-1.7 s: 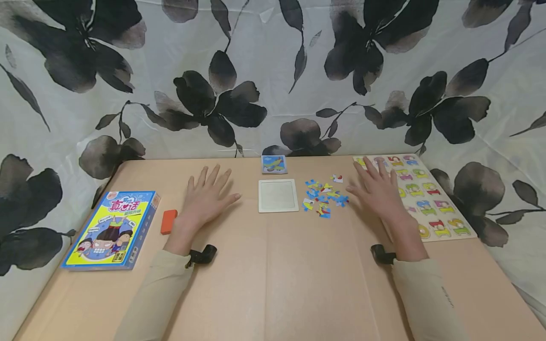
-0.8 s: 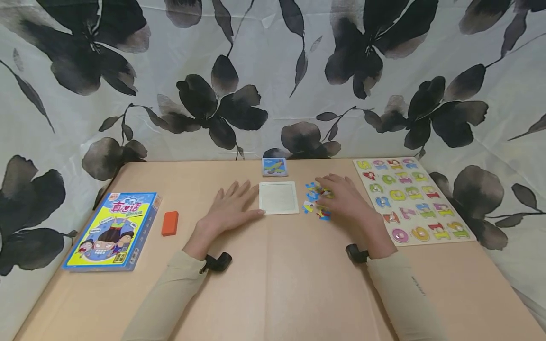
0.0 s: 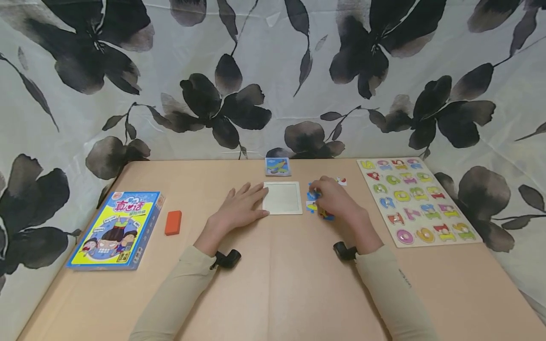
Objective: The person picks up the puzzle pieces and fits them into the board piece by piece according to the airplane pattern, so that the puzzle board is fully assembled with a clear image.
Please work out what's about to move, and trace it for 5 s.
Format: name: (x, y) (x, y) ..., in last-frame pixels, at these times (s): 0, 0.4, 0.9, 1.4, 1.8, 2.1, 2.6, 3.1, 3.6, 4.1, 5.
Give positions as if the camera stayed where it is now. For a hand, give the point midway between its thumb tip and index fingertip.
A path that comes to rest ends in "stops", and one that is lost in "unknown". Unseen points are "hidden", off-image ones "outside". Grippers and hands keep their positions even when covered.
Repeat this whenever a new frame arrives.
blue corner puzzle piece: (312, 197) (312, 196) (311, 195) (292, 194) (278, 192) (273, 190) stops
right hand: (314, 198) (311, 196) (312, 194) (291, 190) (280, 188) (275, 189) (273, 189) (278, 190) (277, 191) (277, 195) (343, 201)

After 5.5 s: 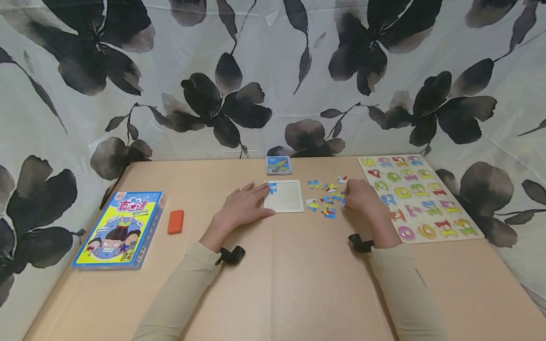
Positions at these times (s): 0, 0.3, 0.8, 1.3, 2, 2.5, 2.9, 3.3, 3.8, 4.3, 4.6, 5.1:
blue edge puzzle piece: (345, 200) (344, 199) (330, 193) (296, 190) (279, 187) (279, 188) (280, 187) stops
right hand: (347, 199) (349, 200) (334, 189) (297, 187) (282, 183) (282, 184) (285, 183) (287, 183) (291, 195) (302, 183) (319, 178) (316, 184)

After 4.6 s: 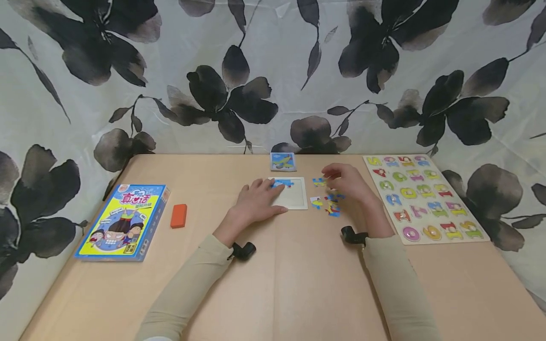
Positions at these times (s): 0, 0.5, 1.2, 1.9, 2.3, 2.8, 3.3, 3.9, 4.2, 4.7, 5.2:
right hand: (324, 176) (321, 182) (328, 184) (334, 180) (334, 185) (328, 201) (331, 199) (331, 193) (332, 207) stops

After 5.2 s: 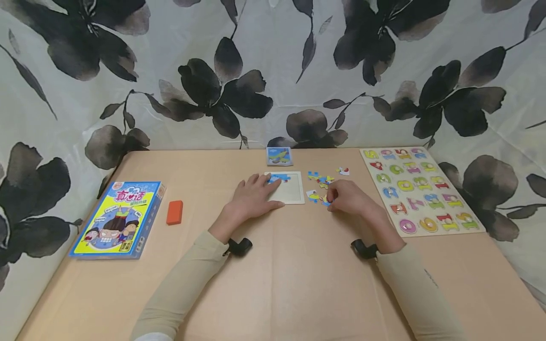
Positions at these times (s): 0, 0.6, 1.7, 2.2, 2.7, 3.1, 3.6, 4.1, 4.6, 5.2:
blue puzzle piece with red and yellow airplane tail: (327, 199) (324, 189) (293, 179) stops
right hand: (328, 206) (323, 188) (291, 174) (291, 175) (292, 177) (291, 179) (293, 179) (304, 166) (313, 174) (310, 178)

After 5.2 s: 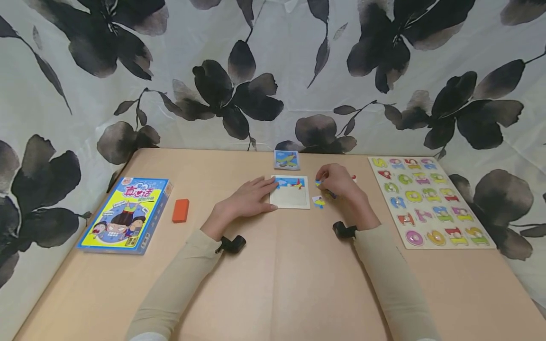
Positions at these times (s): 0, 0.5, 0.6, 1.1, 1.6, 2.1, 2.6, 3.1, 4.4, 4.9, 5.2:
blue puzzle piece with yellow patch: (319, 183) (319, 185) (320, 185) (320, 184) (317, 180) (298, 186) (284, 191) stops
right hand: (317, 183) (319, 185) (319, 185) (321, 185) (317, 181) (295, 184) (284, 188) stops

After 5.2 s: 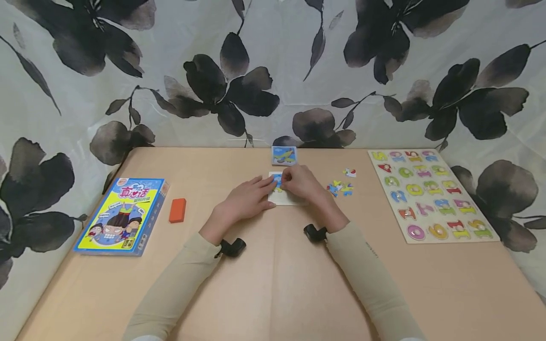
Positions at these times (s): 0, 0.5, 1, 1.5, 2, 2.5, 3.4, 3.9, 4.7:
blue and yellow airplane body puzzle piece: (346, 189) (346, 189) (346, 189) (346, 189) (346, 189) (351, 186) (305, 186) (292, 186) (287, 186)
right hand: (280, 186) (304, 182) (327, 188) (328, 180) (345, 186) (354, 184) (304, 181) (293, 182) (287, 183)

